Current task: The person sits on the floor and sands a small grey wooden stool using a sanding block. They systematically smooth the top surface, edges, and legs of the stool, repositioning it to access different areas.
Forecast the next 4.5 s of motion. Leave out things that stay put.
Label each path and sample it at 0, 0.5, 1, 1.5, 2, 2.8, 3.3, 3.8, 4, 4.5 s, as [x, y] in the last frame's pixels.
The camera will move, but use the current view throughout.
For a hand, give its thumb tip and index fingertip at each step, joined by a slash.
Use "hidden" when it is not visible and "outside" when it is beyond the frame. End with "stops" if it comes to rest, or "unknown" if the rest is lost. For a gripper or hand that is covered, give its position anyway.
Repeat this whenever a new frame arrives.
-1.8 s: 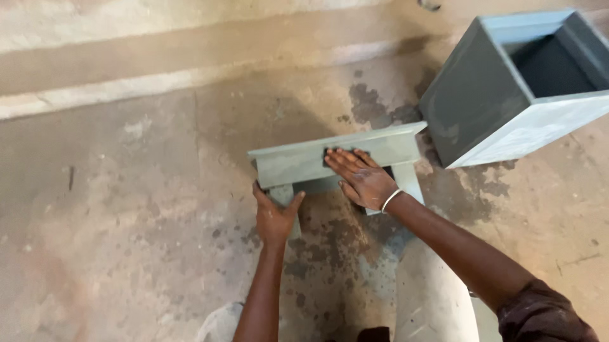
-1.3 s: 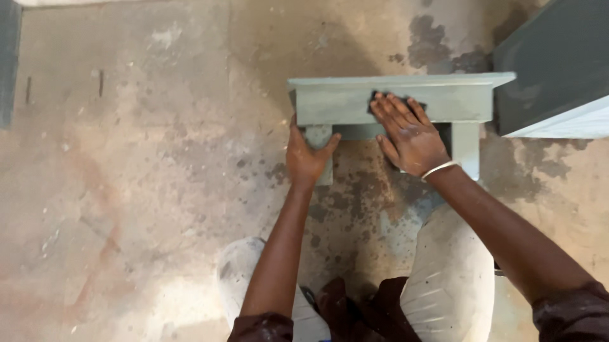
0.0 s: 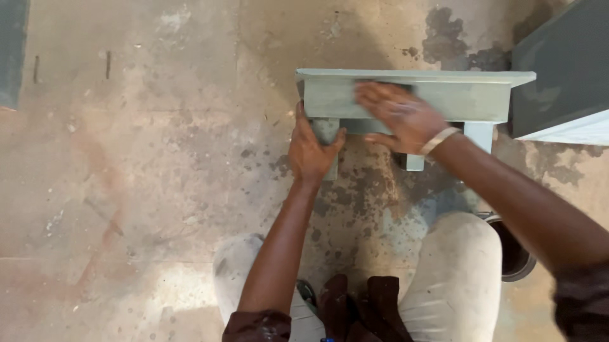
small grey wooden stool: [406, 107] [411, 108] [409, 109] [412, 103] [407, 96] [412, 95] [409, 103] [411, 94] [411, 100] [410, 99]
dark sanding block: [373, 91] [406, 94] [465, 102] [482, 106] [494, 100] [457, 93] [509, 99] [482, 89] [449, 98] [499, 109]
left hand: [346, 130]/[300, 100] [348, 130]/[302, 101] [352, 127]/[324, 92] [350, 124]/[338, 88] [370, 132]/[381, 84] [376, 123]/[381, 87] [376, 132]/[380, 90] [376, 133]/[382, 90] [376, 133]/[385, 90] [377, 127]/[384, 87]
right hand: [365, 138]/[358, 90] [380, 140]/[381, 88] [430, 134]/[458, 88] [443, 125]/[481, 87] [451, 116]/[486, 87] [424, 119]/[452, 89] [454, 110]/[497, 91] [430, 108]/[481, 81] [411, 126]/[443, 92] [443, 119]/[484, 96]

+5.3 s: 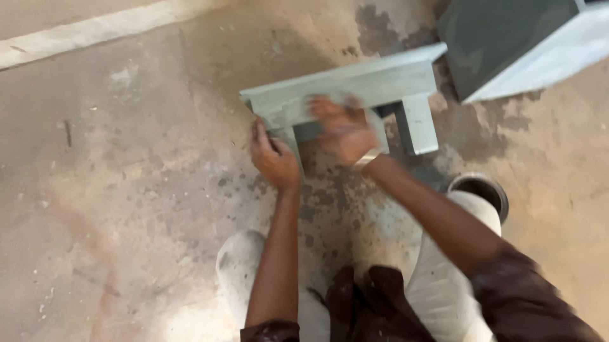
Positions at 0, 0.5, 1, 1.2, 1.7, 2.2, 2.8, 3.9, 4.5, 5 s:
small grey wooden stool: [347, 101] [338, 108] [328, 111] [326, 111] [321, 109] [321, 112] [325, 115] [324, 113] [324, 115] [331, 113]
dark sanding block: [322, 105] [279, 118] [266, 135] [278, 131] [257, 141] [322, 121] hidden [282, 173] [268, 158] [278, 185]
left hand: [272, 144]/[255, 125] [236, 174]/[253, 161] [254, 160]/[246, 149] [251, 159]/[245, 151] [251, 160]/[244, 152] [266, 156]/[238, 153] [285, 154]/[238, 152] [263, 179]/[257, 165] [257, 174]/[262, 164] [262, 175]/[266, 161]
right hand: [321, 143]/[314, 111] [281, 158]/[273, 121] [271, 150]/[255, 143] [287, 138]/[275, 114] [261, 148]/[269, 136] [319, 130]/[326, 118] [458, 184]/[457, 173] [298, 191]/[278, 169] [291, 179]/[268, 165] [294, 192]/[268, 184]

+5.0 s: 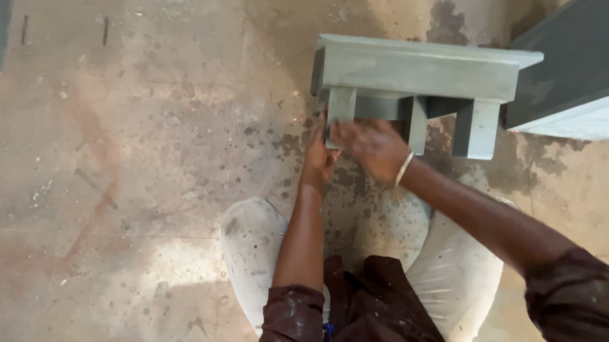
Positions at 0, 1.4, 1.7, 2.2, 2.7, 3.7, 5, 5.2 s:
dark sanding block: [339, 133] [339, 99] [340, 100] [339, 136] [343, 98] [415, 138] [493, 123] [485, 137]
left hand: [321, 118]/[327, 106] [315, 119]/[329, 114] [313, 119]/[328, 116] [314, 116]/[331, 115] [316, 115]/[336, 115] [345, 97]/[320, 103] [453, 117]/[496, 86] [455, 117]/[494, 84]
right hand: [351, 146]/[330, 127] [354, 137]/[337, 114] [352, 136]/[335, 115] [354, 137]/[335, 119] [351, 135]/[336, 111] [426, 165]/[409, 140] [466, 151]/[486, 127] [467, 161]/[485, 131]

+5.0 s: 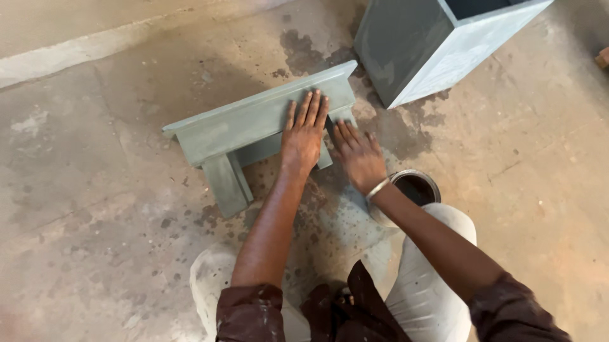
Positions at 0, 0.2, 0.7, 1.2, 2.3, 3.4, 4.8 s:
dark sanding block: [341, 128] [345, 140] [346, 115] [361, 152] [354, 152] [355, 152] [434, 168]
left hand: [315, 136]/[325, 100] [316, 135]/[324, 100] [313, 142]/[336, 107] [319, 152]/[337, 109] [321, 136]/[324, 119] [322, 140]/[324, 113] [211, 172]/[184, 149]
right hand: [337, 158]/[338, 133] [345, 164]/[341, 135] [344, 150]/[347, 123] [345, 170]/[353, 138] [353, 167]/[346, 138] [350, 184]/[350, 135] [444, 165]/[423, 161]

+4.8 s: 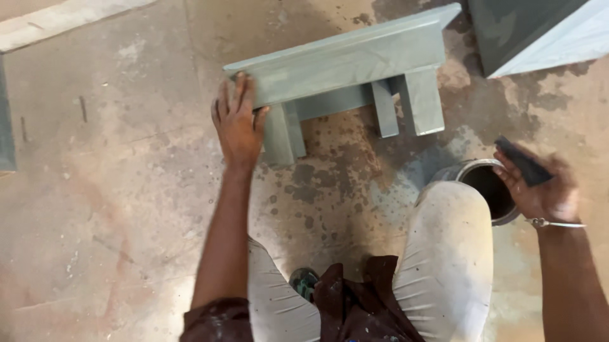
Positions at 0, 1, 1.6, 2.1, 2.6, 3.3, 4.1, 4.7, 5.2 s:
small grey wooden stool: [344, 74] [344, 71] [339, 70] [341, 80] [340, 75] [337, 77] [338, 81] [346, 85] [342, 93]
dark sanding block: [524, 162] [269, 98] [420, 68] [426, 17] [288, 46] [460, 40] [449, 152] [444, 201] [334, 157]
left hand: [272, 106]/[252, 76] [250, 118]/[227, 103] [284, 112]/[257, 77] [290, 117]/[255, 83] [294, 111]/[247, 87] [281, 117]/[268, 84] [291, 143]/[248, 124] [290, 138]/[253, 125] [271, 152]/[247, 144]
right hand: [539, 162]/[512, 151] [263, 109]/[265, 93] [415, 78]/[429, 63] [416, 56]/[421, 8] [285, 82]/[266, 51] [472, 51]/[460, 32] [445, 209]/[441, 204] [450, 202]/[443, 196] [354, 170]/[335, 154]

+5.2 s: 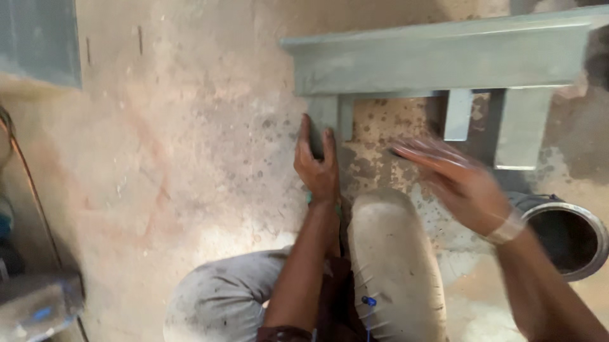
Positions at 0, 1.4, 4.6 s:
small grey wooden stool: [436, 70] [443, 35] hidden
dark sanding block: [402, 152] [374, 111] [487, 106]
left hand: [329, 131]/[305, 116] [356, 111]/[338, 72] unknown
right hand: [423, 174]/[404, 149] [391, 132]/[370, 114] [464, 128]/[486, 96]

